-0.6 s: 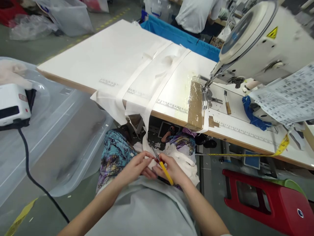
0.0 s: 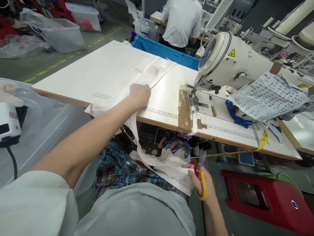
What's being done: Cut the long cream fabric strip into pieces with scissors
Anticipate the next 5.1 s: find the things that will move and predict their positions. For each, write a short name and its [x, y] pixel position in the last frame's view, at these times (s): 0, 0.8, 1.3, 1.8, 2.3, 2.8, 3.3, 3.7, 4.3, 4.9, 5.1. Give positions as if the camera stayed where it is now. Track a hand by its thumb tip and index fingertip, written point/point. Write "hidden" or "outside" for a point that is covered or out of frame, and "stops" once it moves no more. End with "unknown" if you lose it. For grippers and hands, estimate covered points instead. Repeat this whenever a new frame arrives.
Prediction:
yellow and red handled scissors: [200, 174] [183, 182] [160, 176] [159, 175] [159, 173] [176, 168] [168, 165] [170, 166] [209, 205] [210, 193] [182, 181]
long cream fabric strip: [134, 117] [152, 116] [154, 117] [155, 118] [157, 107] [157, 111] [158, 124] [162, 122] [169, 121] [156, 113] [156, 114]
left hand: [148, 98]/[148, 95] [143, 166]/[143, 170] [140, 166]/[141, 174] [141, 166]/[139, 174] [142, 165]/[144, 168] [150, 142]/[152, 144] [160, 200]/[164, 201] [172, 200]/[170, 199] unknown
right hand: [189, 170]/[190, 171] [174, 182]/[182, 183] [152, 184]/[164, 179] [150, 182]/[162, 176] [152, 177]/[163, 175] [165, 164]/[167, 161] [156, 161]/[159, 159] [160, 167]/[164, 167] [201, 197]/[204, 201] [200, 190]/[203, 192] [174, 181]/[180, 184]

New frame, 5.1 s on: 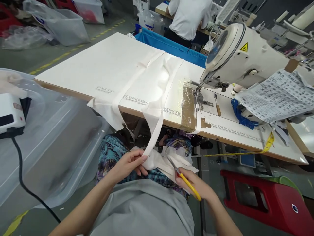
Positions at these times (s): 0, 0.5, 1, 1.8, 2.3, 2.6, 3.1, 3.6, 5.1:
yellow and red handled scissors: [184, 179] [166, 170] [164, 168] [167, 170] [177, 169] [170, 170] [165, 171] [165, 171] hidden
long cream fabric strip: [160, 110] [158, 111] [158, 112] [163, 101] [138, 108] [143, 112] [145, 110] [145, 109] hidden
left hand: [150, 155]/[149, 160] [148, 158]/[147, 165] [147, 159]/[145, 166] [144, 133]/[145, 125] [126, 154]/[126, 153] [145, 164]/[149, 164] [149, 159]/[146, 166] [147, 159]/[145, 167] unknown
right hand: [176, 179]/[181, 182] [157, 175]/[169, 172] [155, 174]/[169, 170] [159, 171]/[172, 171] [168, 170]/[176, 173] [161, 172]/[170, 172] [156, 177]/[168, 175] [155, 177]/[168, 173] unknown

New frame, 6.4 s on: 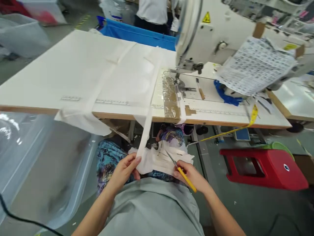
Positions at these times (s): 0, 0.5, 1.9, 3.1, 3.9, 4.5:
yellow and red handled scissors: [181, 172] [163, 163] [157, 163] [165, 164] [160, 166] [157, 166]
long cream fabric strip: [149, 115] [146, 104] [146, 106] hidden [122, 108] [123, 108]
left hand: [143, 158]/[144, 159] [140, 154]/[141, 158] [139, 159]/[138, 166] unknown
right hand: [172, 173]/[179, 174] [153, 169]/[163, 165] [149, 170]/[161, 164] [157, 167]/[167, 166] [151, 176]/[163, 169] [149, 174]/[162, 167]

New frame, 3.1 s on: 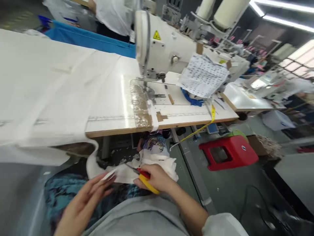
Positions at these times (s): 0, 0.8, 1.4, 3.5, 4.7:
yellow and red handled scissors: [144, 177] [138, 182] [136, 182] [205, 168] [131, 191]
long cream fabric strip: hidden [82, 125] [83, 125] [90, 131] [108, 124]
right hand: [135, 184]/[147, 179] [127, 197]/[143, 183] [127, 195]/[142, 181] [194, 171]/[200, 172] [121, 207]/[136, 192]

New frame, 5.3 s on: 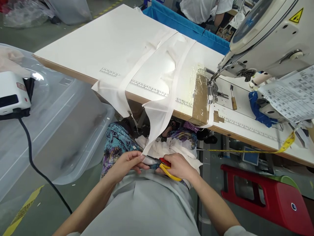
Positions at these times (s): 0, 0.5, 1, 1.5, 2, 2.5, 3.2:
yellow and red handled scissors: [164, 166] [164, 164] [178, 171] [180, 161] [177, 162] [173, 163] [171, 163]
long cream fabric strip: [169, 104] [172, 96] [170, 95] [150, 99] [159, 99] stops
left hand: [148, 156]/[144, 162] [151, 155]/[149, 161] [163, 130]/[164, 132] [158, 147]/[156, 151] [164, 149]/[163, 155] [160, 151]/[156, 157] [159, 152]/[156, 160]
right hand: [155, 171]/[169, 167] [156, 169]/[169, 166] [168, 171]/[176, 172] [170, 161]/[177, 164] [169, 165]/[178, 166] [165, 169]/[177, 166] [162, 168]/[175, 165]

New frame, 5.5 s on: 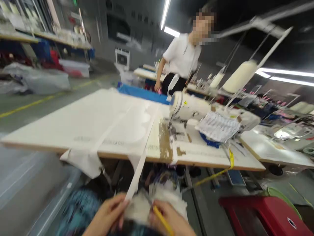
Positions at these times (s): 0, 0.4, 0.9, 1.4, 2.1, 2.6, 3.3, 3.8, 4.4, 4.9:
yellow and red handled scissors: [158, 214] [154, 221] [150, 214] [150, 214] [153, 218] [156, 221] [157, 211] [155, 216] [153, 217] [151, 219]
long cream fabric strip: hidden [142, 150] [143, 146] [144, 146] [143, 146] [121, 154] [126, 150] stops
right hand: [148, 214]/[151, 213] [143, 233]/[156, 228] [141, 227]/[155, 215] [140, 224]/[155, 214] unknown

